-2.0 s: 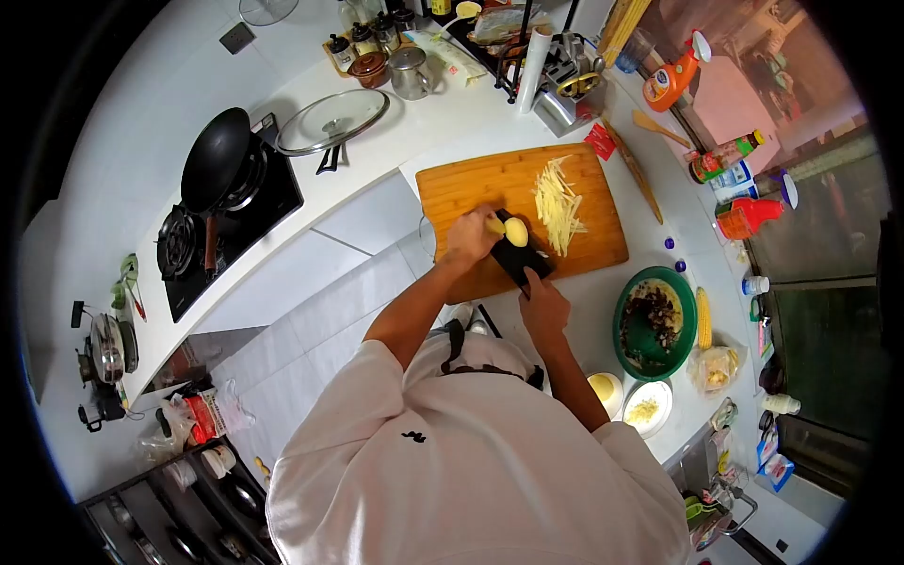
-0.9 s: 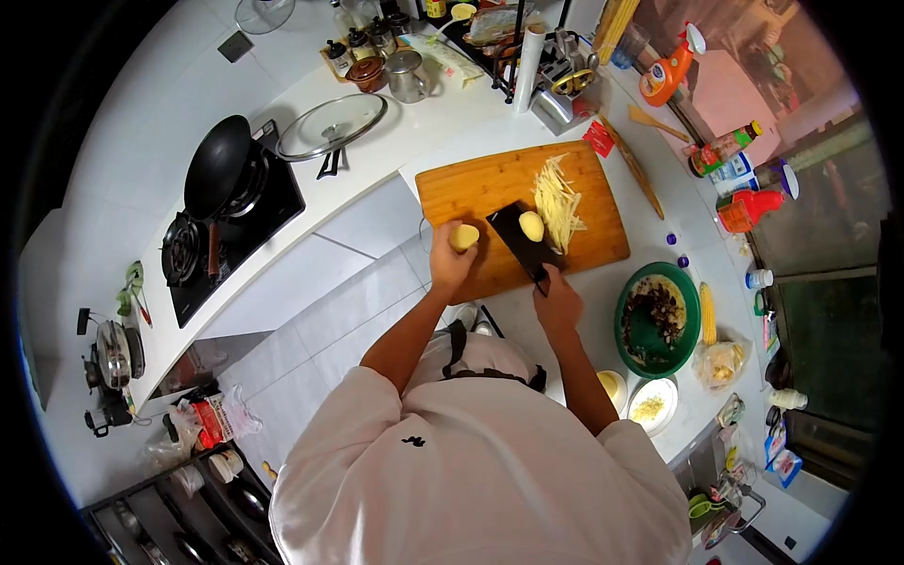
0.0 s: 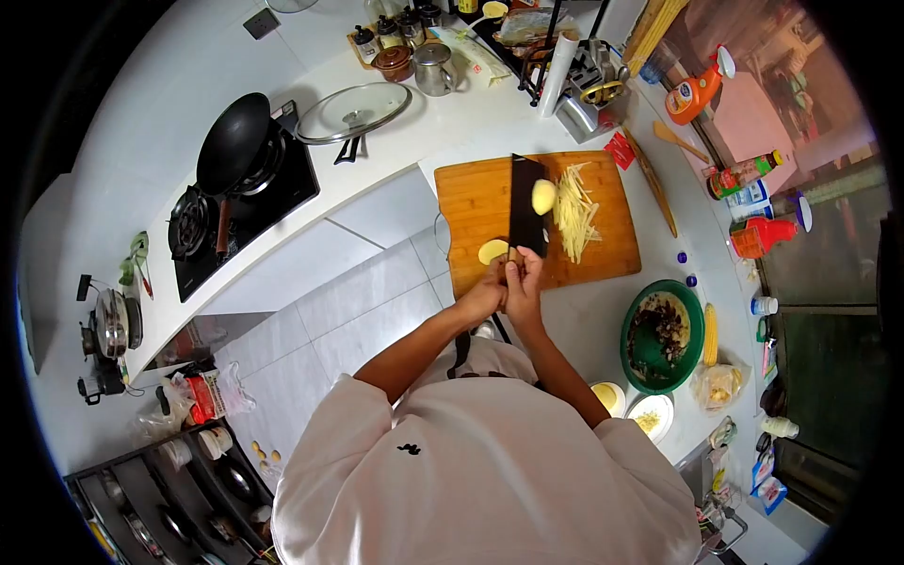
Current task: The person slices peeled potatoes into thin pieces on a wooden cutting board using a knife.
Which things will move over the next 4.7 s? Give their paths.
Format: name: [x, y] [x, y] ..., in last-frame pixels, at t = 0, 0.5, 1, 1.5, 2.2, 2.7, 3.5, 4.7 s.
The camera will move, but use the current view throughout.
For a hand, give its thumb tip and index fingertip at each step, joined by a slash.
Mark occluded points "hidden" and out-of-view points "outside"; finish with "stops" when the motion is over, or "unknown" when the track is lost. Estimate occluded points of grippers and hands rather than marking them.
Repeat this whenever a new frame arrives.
black cleaver with wooden handle: [525, 212] [460, 212] [488, 234] [483, 226] [465, 227] [516, 217] [590, 250] [519, 264]
peeled potato half: [542, 196] [480, 195] [514, 222] [506, 246] [533, 236] [550, 247] stops
peeled potato half: [493, 251] [493, 251] [493, 251] [493, 251] [493, 251] [493, 251] [497, 254] [476, 261]
left hand: [512, 294]/[516, 268] [456, 255]/[458, 271] [471, 284]/[462, 291] [473, 278]/[463, 284] [451, 272]/[454, 295] [509, 294]/[500, 275] [496, 257]/[482, 231] [481, 272]/[472, 246]
right hand: [510, 263]/[514, 253] [509, 256]/[516, 246] [504, 218]/[517, 211] [497, 244]/[507, 231] [548, 231]/[533, 227] [485, 280]/[484, 280] [573, 292]/[576, 305] [519, 305]/[521, 306]

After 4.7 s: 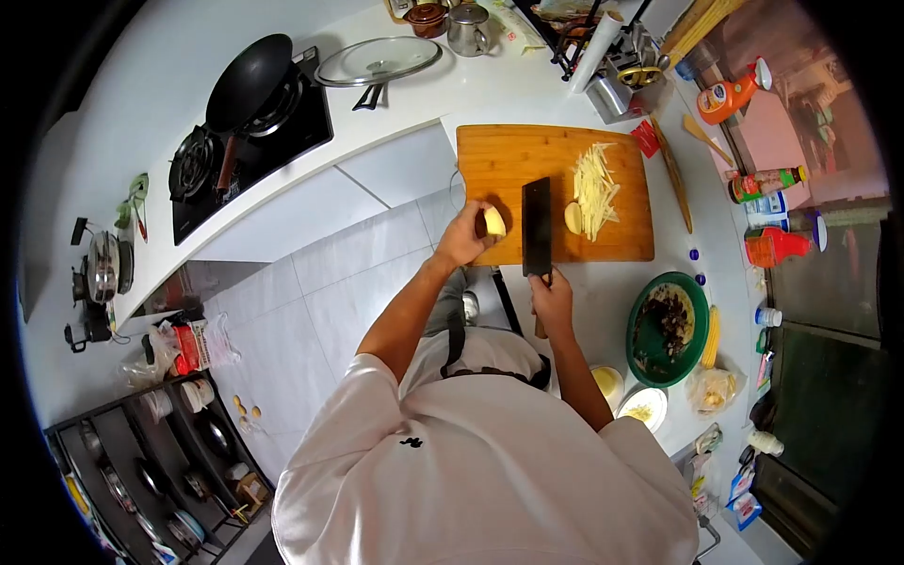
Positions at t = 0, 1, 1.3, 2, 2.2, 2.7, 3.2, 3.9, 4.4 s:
black cleaver with wooden handle: [537, 232] [512, 228] [510, 226] [508, 223] [508, 223] [498, 214] [496, 215] [498, 215] [504, 224]
left hand: [495, 235]/[489, 207] [491, 245]/[490, 221] [491, 242]/[489, 219] [494, 242]/[488, 224] stops
right hand: [532, 273]/[533, 275] [519, 269]/[530, 254] [517, 270]/[528, 242] [515, 273]/[525, 228] [515, 270]/[525, 237] [508, 265]/[515, 233] [509, 270]/[514, 236] [507, 272]/[514, 237] [516, 284]/[523, 248]

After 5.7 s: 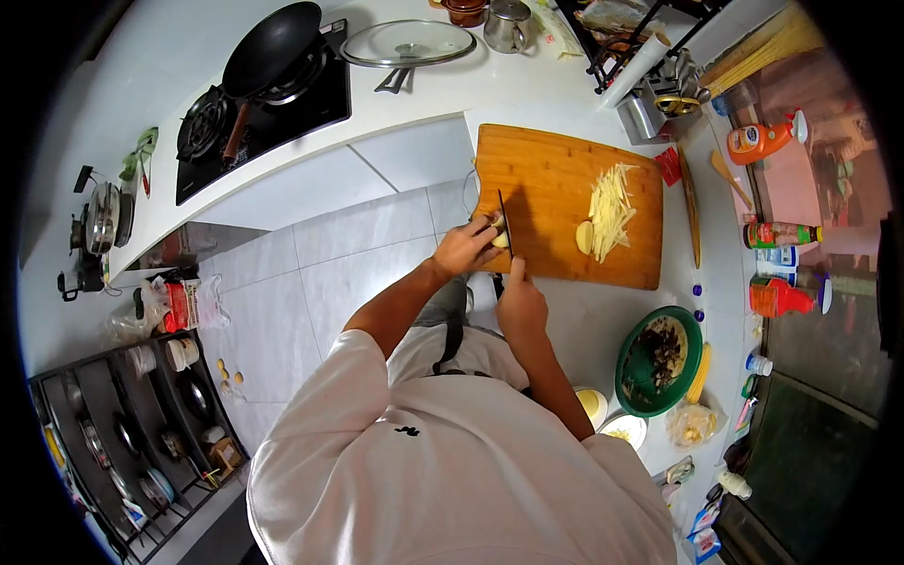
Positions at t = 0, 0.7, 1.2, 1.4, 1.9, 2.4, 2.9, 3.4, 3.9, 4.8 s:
right hand: [509, 290]/[520, 255] [519, 281]/[526, 250] [517, 291]/[508, 258] [517, 292]/[508, 261] [518, 283]/[531, 259] [507, 288]/[521, 257] [507, 305]/[523, 274] [512, 308]/[526, 283] [520, 287]/[531, 265] [514, 277]/[527, 251]

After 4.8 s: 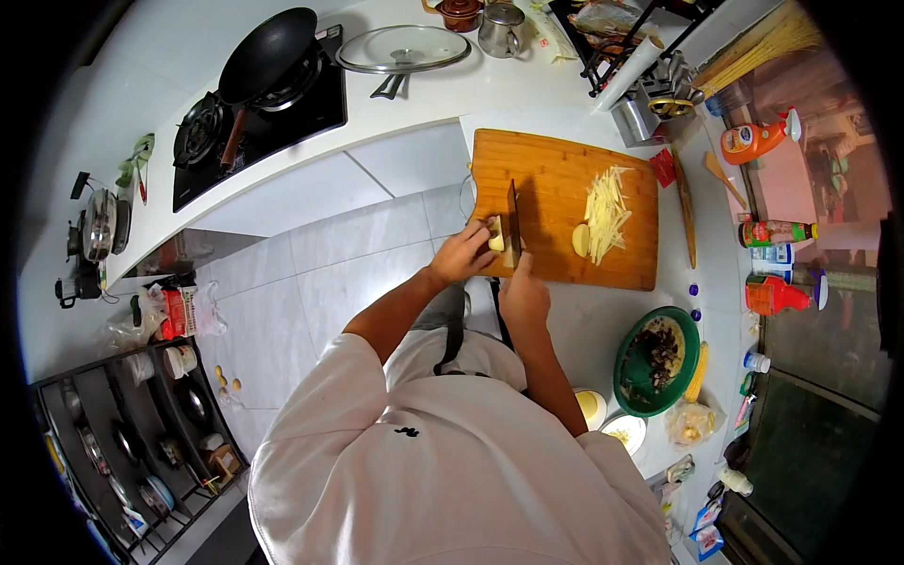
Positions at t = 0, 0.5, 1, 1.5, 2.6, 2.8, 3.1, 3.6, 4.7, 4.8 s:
right hand: [511, 280]/[524, 254] [506, 291]/[520, 262] [504, 292]/[517, 261] [502, 306]/[517, 278] [505, 281]/[518, 257] [505, 283]/[517, 255] [504, 287]/[516, 257] [503, 296]/[515, 267] [504, 283]/[516, 257] [503, 285]/[514, 256]

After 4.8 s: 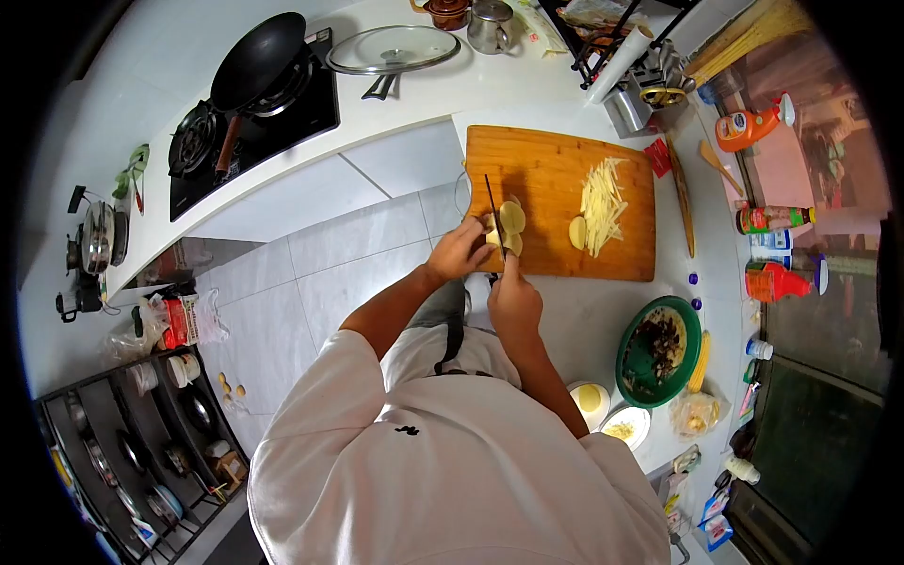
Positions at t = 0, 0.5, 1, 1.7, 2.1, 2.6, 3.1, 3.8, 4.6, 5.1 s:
black cleaver with wooden handle: [496, 220] [492, 223] [492, 226] [489, 228] [494, 235] [495, 236] [498, 234] [502, 241] stops
right hand: [500, 280]/[511, 251] [498, 287]/[509, 256] [497, 290]/[508, 259] [494, 291]/[504, 261] [496, 301]/[508, 270] [503, 304]/[509, 274] [500, 295]/[512, 269] [504, 307]/[517, 278] [506, 306]/[519, 277] [506, 312]/[518, 285]

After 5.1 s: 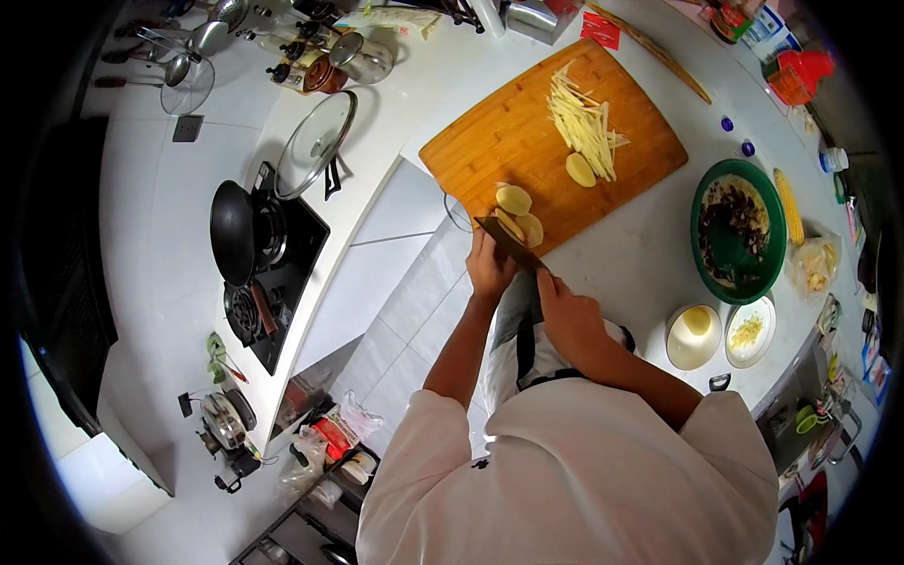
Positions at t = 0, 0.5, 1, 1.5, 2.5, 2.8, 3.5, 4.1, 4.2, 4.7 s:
left hand: [515, 246]/[500, 227] [515, 242]/[496, 220] [520, 242]/[498, 212] [524, 237]/[501, 212] [527, 237]/[503, 207] [527, 240]/[503, 209] [528, 247]/[506, 219] [531, 249]/[506, 219] [531, 252]/[505, 223] [527, 252]/[507, 227]
right hand: [550, 305]/[545, 273] [549, 302]/[545, 268] [557, 301]/[555, 267] [551, 297]/[545, 266] [559, 300]/[553, 266] [554, 295]/[548, 263] [557, 295]/[553, 264] [566, 304]/[560, 272] stops

